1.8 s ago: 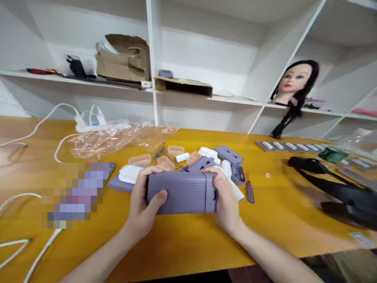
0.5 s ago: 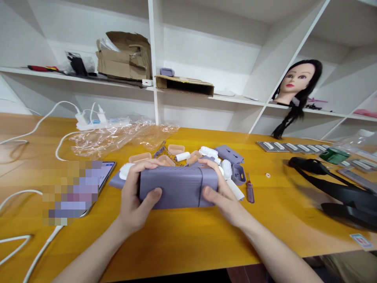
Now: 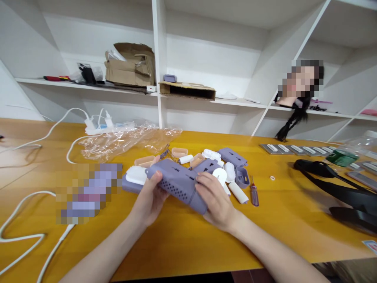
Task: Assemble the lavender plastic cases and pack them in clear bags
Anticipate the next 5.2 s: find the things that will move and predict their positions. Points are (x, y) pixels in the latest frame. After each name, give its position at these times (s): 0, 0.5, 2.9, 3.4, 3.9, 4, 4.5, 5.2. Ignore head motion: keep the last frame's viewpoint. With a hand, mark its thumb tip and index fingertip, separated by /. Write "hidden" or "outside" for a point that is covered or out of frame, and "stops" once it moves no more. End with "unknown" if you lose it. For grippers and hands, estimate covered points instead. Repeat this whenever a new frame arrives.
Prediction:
lavender plastic case body: (172, 178) (161, 178) (165, 191) (164, 180) (155, 173) (156, 174) (149, 175) (127, 173)
lavender plastic end cap: (199, 200) (190, 199) (195, 213) (192, 199) (186, 200) (186, 197) (190, 192) (189, 186)
left hand: (162, 167)/(162, 157) (154, 174)/(155, 151) unknown
right hand: (198, 198)/(189, 191) (176, 228)/(194, 169) (180, 218)/(198, 179) (179, 210)/(194, 172) (175, 214)/(190, 175) (175, 211)/(189, 174) (177, 214)/(192, 172) (191, 209)/(191, 166)

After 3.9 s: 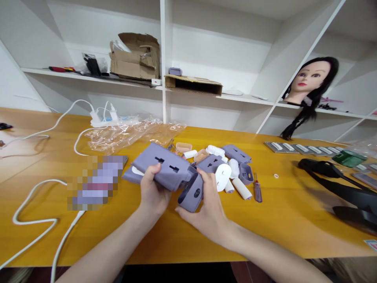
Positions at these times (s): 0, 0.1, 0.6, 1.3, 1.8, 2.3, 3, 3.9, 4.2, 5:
lavender plastic case body: (162, 166) (163, 167) (158, 167) (137, 164) (134, 165) (159, 171) (162, 170) (162, 170) (162, 170) (158, 167)
lavender plastic end cap: (192, 193) (192, 191) (196, 186) (196, 180) (192, 183) (199, 183) (197, 186) (202, 182) (199, 185) (202, 173)
left hand: (161, 160)/(165, 150) (165, 163)/(172, 153) (157, 164)/(162, 150) (128, 157)/(142, 144) (127, 163)/(139, 144) (161, 171)/(159, 151) (162, 167)/(166, 152) (166, 169)/(167, 154) (165, 169)/(166, 153) (152, 159)/(159, 152)
right hand: (181, 207)/(197, 170) (181, 204)/(196, 169) (183, 206)/(198, 167) (199, 202)/(197, 161) (197, 206)/(193, 165) (185, 206)/(199, 164) (183, 209)/(199, 165) (188, 198)/(204, 164) (186, 203)/(202, 166) (199, 185)/(210, 156)

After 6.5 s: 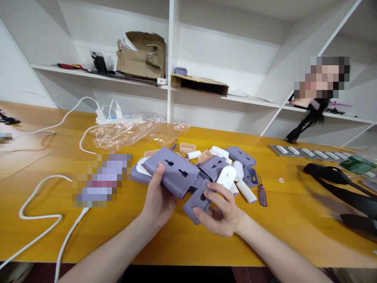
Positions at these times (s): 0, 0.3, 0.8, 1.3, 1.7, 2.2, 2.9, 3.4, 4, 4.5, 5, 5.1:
lavender plastic case body: (172, 171) (173, 171) (174, 172) (175, 167) (173, 167) (173, 161) (171, 163) (172, 164) (175, 168) stops
lavender plastic end cap: (198, 202) (197, 202) (196, 206) (204, 196) (200, 189) (204, 187) (203, 187) (203, 189) (205, 192) (204, 193) (209, 195) (209, 195)
left hand: (165, 160)/(177, 160) (165, 160)/(177, 160) (160, 158)/(176, 158) (171, 161)/(179, 159) (169, 161)/(174, 159) (179, 166)/(172, 162) (177, 167)/(168, 160) (178, 168)/(169, 161) (180, 172)/(166, 157) (180, 171)/(166, 156) (179, 173)/(170, 161) (180, 173)/(170, 161)
right hand: (201, 205)/(193, 212) (197, 208)/(191, 213) (199, 208)/(190, 214) (210, 198)/(210, 188) (188, 203)/(199, 175) (198, 199)/(201, 177) (199, 200)/(201, 176) (199, 202)/(200, 176) (197, 203)/(203, 182) (199, 200)/(203, 181) (203, 208)/(208, 185) (203, 209)/(208, 185)

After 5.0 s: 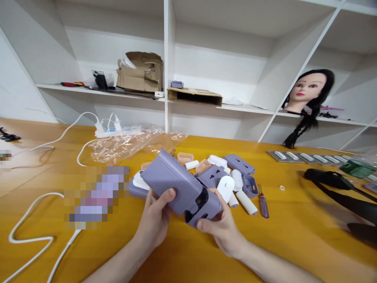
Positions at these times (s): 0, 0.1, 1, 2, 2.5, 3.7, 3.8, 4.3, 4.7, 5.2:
lavender plastic case body: (171, 182) (171, 181) (175, 186) (186, 195) (185, 188) (171, 182) (171, 183) (175, 189) (171, 184) (170, 191)
lavender plastic end cap: (204, 209) (204, 209) (205, 208) (217, 217) (212, 217) (187, 215) (185, 215) (190, 225) (187, 219) (196, 218)
left hand: (174, 187)/(165, 174) (174, 187)/(165, 174) (181, 194)/(169, 178) (199, 210)/(186, 195) (192, 200)/(184, 188) (169, 184)/(175, 176) (170, 180)/(180, 178) (178, 195)/(183, 182) (173, 187)/(180, 179) (183, 201)/(180, 185)
right hand: (199, 224)/(204, 198) (199, 226)/(204, 198) (198, 215)/(202, 194) (211, 207)/(216, 188) (230, 197)/(212, 188) (182, 236)/(194, 180) (181, 242)/(196, 179) (183, 246)/(200, 179) (181, 238)/(199, 175) (185, 230)/(196, 183)

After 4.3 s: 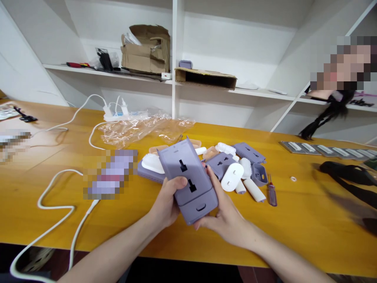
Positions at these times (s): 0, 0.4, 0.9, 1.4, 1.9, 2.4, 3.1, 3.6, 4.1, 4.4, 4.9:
lavender plastic case body: (184, 172) (181, 167) (179, 173) (177, 179) (178, 174) (176, 167) (188, 165) (213, 195) (213, 202) (215, 207) (217, 211)
lavender plastic end cap: (199, 207) (197, 201) (206, 201) (209, 205) (208, 205) (201, 193) (202, 191) hidden hidden hidden hidden
left hand: (188, 178)/(192, 166) (184, 170)/(190, 163) (193, 184)/(190, 169) (194, 196)/(194, 173) (197, 192)/(196, 172) (183, 168)/(187, 155) (202, 186)/(188, 164) (210, 201)/(205, 183) (214, 206)/(205, 185) (211, 205)/(204, 188) (212, 207)/(211, 188)
right hand: (192, 225)/(211, 164) (190, 217)/(210, 159) (194, 211)/(207, 168) (198, 215)/(207, 172) (194, 213)/(207, 175) (189, 217)/(209, 164) (206, 202)/(216, 170) unknown

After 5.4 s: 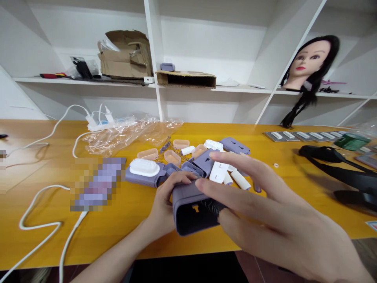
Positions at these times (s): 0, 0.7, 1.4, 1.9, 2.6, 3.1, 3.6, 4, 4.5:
lavender plastic case body: (197, 206) (184, 173) (177, 169) (164, 158) (164, 160) (172, 167) (179, 171) (172, 174) (178, 181)
lavender plastic end cap: hidden (184, 204) (177, 200) (167, 189) (174, 190) (179, 198) (186, 203) (186, 206) (186, 220)
white oval brush: (219, 173) (219, 173) (219, 174) (194, 190) (195, 197) (200, 184) (207, 165) (207, 173) (195, 184)
left hand: (195, 202)/(193, 184) (186, 190)/(182, 172) (176, 172)/(177, 171) (161, 165)/(166, 160) (165, 166)/(169, 161) (166, 165)/(170, 163) (167, 163)/(179, 160) (167, 165)/(179, 167) (177, 175)/(185, 174)
right hand: (231, 207)/(203, 189) (228, 148)/(219, 148) (224, 164)/(222, 166) (206, 189)/(206, 188) (212, 201)/(213, 196) (191, 205)/(189, 194) (207, 174)/(211, 158) (204, 183)/(203, 168) (191, 193)/(196, 164)

